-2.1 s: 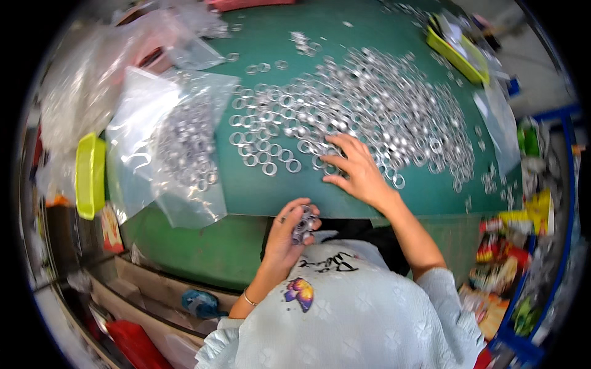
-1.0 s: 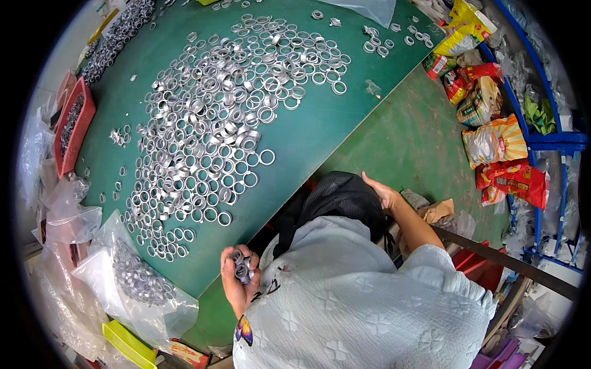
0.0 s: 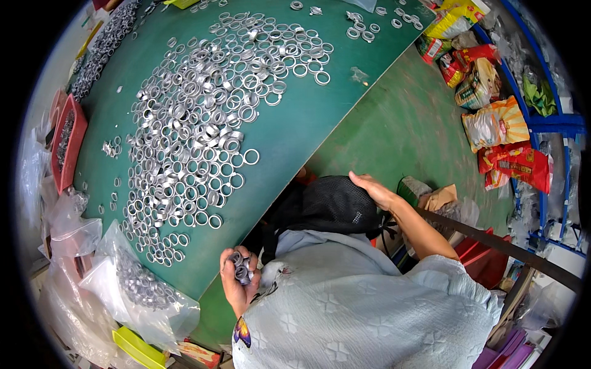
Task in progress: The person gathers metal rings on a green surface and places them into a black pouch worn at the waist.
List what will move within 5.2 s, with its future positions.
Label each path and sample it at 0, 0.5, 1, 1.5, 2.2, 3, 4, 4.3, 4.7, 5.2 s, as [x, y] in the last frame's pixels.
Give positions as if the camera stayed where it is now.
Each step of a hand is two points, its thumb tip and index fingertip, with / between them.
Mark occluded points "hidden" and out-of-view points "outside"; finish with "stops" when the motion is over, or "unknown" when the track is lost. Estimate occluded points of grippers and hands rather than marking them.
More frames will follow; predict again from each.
handful of metal rings: [240, 268] [241, 266] [242, 267] [243, 266] [242, 266] [239, 265] [234, 271] [234, 267] [239, 270] [231, 282]
silver metal ring: hidden hidden hidden hidden hidden hidden [185, 192] [190, 184] [194, 253] [144, 242]
left hand: [224, 264]/[228, 249] [225, 264]/[229, 248] [228, 263]/[231, 249] [231, 261]/[234, 246] [232, 260]/[236, 248] [229, 256]/[234, 246] [224, 261]/[229, 250] [224, 257]/[227, 246] [230, 259]/[234, 247] [218, 276]/[222, 264]
right hand: [349, 172]/[339, 186] [335, 195]/[336, 178] [337, 168]/[333, 164] [334, 156]/[339, 155] [340, 151]/[336, 161] [281, 175]/[276, 170] [180, 205]/[181, 197] [192, 170]/[188, 186] [194, 251]/[190, 251] [146, 240]/[142, 241]

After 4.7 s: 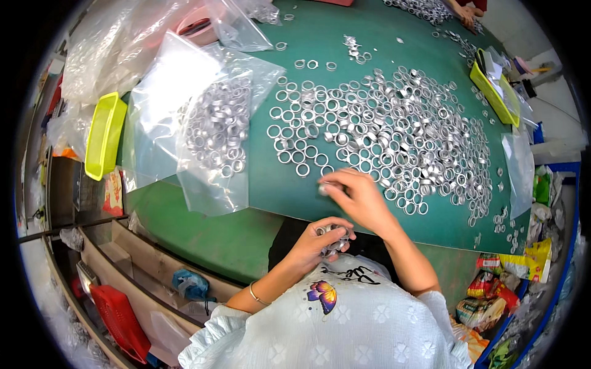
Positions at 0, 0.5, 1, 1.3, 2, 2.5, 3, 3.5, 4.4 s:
handful of metal rings: [331, 241] [310, 237] [306, 232] [307, 232] [307, 222] [309, 216] [316, 216] [313, 211] [313, 211]
silver metal ring: [324, 189] [284, 115] hidden hidden hidden hidden hidden hidden hidden
silver metal ring: [331, 66] [331, 66] [331, 66] [331, 66] [335, 64] [345, 79] hidden hidden hidden
silver metal ring: hidden hidden hidden [367, 55] [367, 55] [367, 55] [369, 56] [347, 68] hidden
left hand: [343, 230]/[351, 227] [314, 224]/[323, 220] [312, 219]/[321, 215] [312, 217]/[322, 213] [312, 208]/[321, 203] [315, 202]/[323, 199] [320, 204]/[328, 200] [317, 197]/[325, 195] [315, 193]/[325, 191]
right hand: [328, 189]/[322, 183] [289, 118]/[283, 112] [322, 130]/[321, 124] [308, 119]/[308, 98] [329, 67]/[330, 57] [345, 81]/[346, 76] [369, 62]/[373, 54] [347, 76]/[350, 66] [337, 72]/[332, 71]

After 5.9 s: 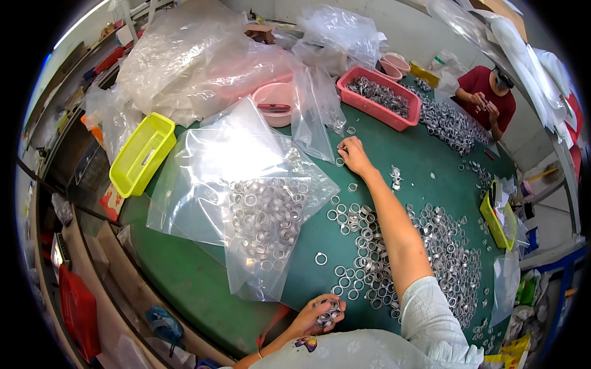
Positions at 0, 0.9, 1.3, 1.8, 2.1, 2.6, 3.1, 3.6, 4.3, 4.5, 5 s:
handful of metal rings: [328, 314] [327, 312] [327, 313] [326, 281] [336, 288] [328, 284] [336, 312] [336, 317] [262, 314] [244, 274] hidden
silver metal ring: [340, 161] [356, 167] [363, 205] [342, 225] hidden hidden hidden hidden hidden hidden hidden
silver metal ring: [351, 130] [351, 130] [351, 130] [351, 130] [359, 154] [376, 217] [350, 306] [354, 312] hidden hidden hidden
left hand: [325, 305]/[336, 298] [326, 305]/[336, 299] [327, 302]/[336, 299] [322, 276]/[334, 264] [339, 291]/[346, 283] [328, 283]/[336, 273] [339, 298]/[343, 289] [340, 308]/[342, 296] [261, 302]/[257, 292] [250, 259]/[242, 248] [249, 236]/[248, 217]
right hand: [340, 151]/[342, 147] [364, 164]/[354, 165] [371, 206]/[354, 204] [343, 223]/[340, 208] [351, 138]/[348, 128] [388, 212]/[373, 216] [350, 309]/[355, 305] [357, 300]/[353, 316] [319, 313]/[316, 317] [311, 328]/[307, 328] [373, 314]/[378, 305]

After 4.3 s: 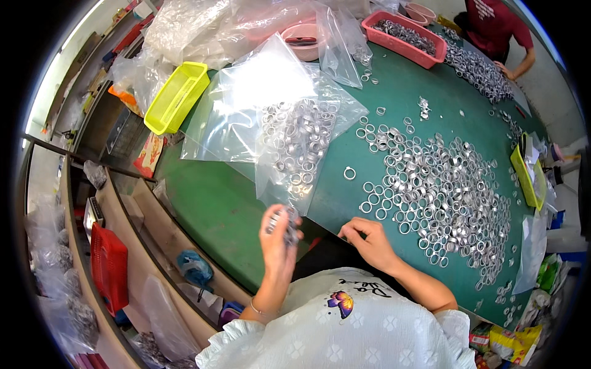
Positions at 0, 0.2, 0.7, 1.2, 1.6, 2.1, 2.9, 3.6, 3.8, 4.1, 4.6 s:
handful of metal rings: [286, 227] [272, 187] hidden hidden hidden hidden hidden hidden hidden hidden hidden
silver metal ring: hidden hidden hidden hidden hidden hidden [439, 207] [451, 234] [447, 237] hidden hidden
left hand: [286, 213]/[283, 205] [278, 170]/[271, 162] [278, 150]/[278, 135] [370, 228]/[376, 197] [378, 192]/[386, 177] [404, 230]/[417, 220] [439, 212]/[442, 205] [450, 237]/[454, 227] [442, 248]/[457, 223] [431, 190]/[445, 172] [427, 254]/[443, 248]
right hand: [345, 229]/[342, 235] [335, 247]/[332, 248] [400, 241]/[406, 231] [404, 232]/[411, 214] [425, 226]/[429, 211] [469, 215]/[473, 205] [436, 249]/[462, 231] [418, 241]/[440, 224] [411, 239]/[429, 222] [401, 231]/[415, 215] [446, 241]/[467, 229]

